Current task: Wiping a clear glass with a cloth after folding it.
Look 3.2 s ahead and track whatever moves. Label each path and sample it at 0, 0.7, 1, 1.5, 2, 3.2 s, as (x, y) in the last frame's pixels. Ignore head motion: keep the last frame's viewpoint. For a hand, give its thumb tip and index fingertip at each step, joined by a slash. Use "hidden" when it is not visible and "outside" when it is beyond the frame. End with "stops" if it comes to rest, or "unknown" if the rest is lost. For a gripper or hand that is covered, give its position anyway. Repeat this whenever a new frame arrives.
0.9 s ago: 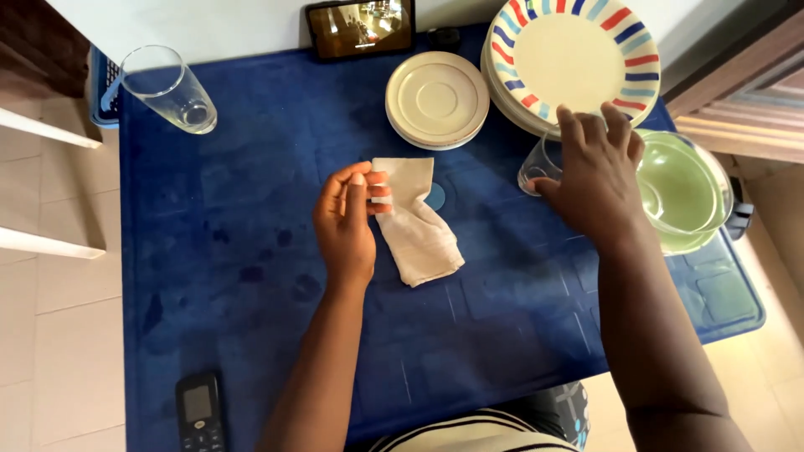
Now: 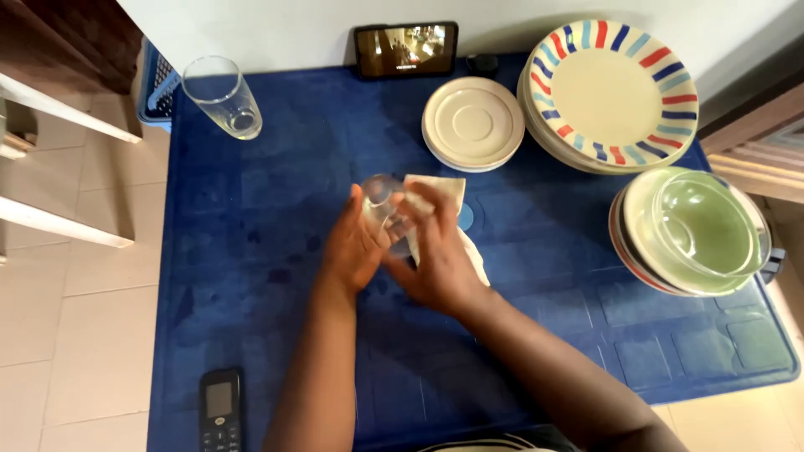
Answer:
clear drinking glass: (391, 211) (356, 203) (363, 196) (366, 192) (385, 202) (389, 216)
cream cloth: (450, 229) (436, 251) (440, 237) (420, 217) (416, 232) (392, 225)
left hand: (350, 189)/(376, 187) (311, 179)/(337, 176) (324, 176)/(338, 173) (337, 179)/(336, 173) (356, 183)/(359, 180) (377, 188)/(366, 168)
right hand: (382, 252)/(401, 199) (431, 231)/(446, 220) (451, 204)/(468, 203) (433, 214)/(451, 190) (422, 245)/(440, 215) (378, 287)/(377, 241)

